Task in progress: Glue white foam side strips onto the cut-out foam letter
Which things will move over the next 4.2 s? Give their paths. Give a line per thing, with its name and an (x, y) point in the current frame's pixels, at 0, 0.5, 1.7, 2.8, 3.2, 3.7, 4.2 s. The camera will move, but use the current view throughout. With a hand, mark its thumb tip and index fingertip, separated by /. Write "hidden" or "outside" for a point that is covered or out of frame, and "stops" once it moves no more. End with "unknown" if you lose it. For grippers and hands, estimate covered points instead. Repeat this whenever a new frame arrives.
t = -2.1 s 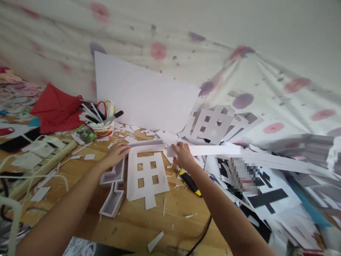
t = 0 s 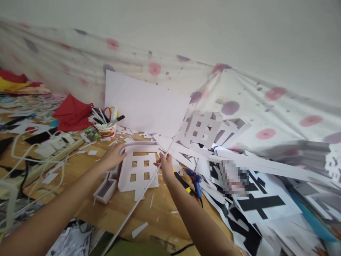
long white foam strip: (151, 181) (148, 179) (118, 168) (121, 163) (123, 159) (108, 172) (108, 173)
cut-out white foam letter with partial side walls: (129, 169) (132, 168) hidden (138, 165) stops
left hand: (127, 152)/(126, 145) (133, 146)/(135, 142) unknown
right hand: (160, 153)/(164, 152) (157, 155)/(160, 156) (152, 160)/(152, 158) (155, 153)/(156, 153) (154, 152)/(153, 149) (153, 149)/(149, 150) (154, 150)/(150, 152)

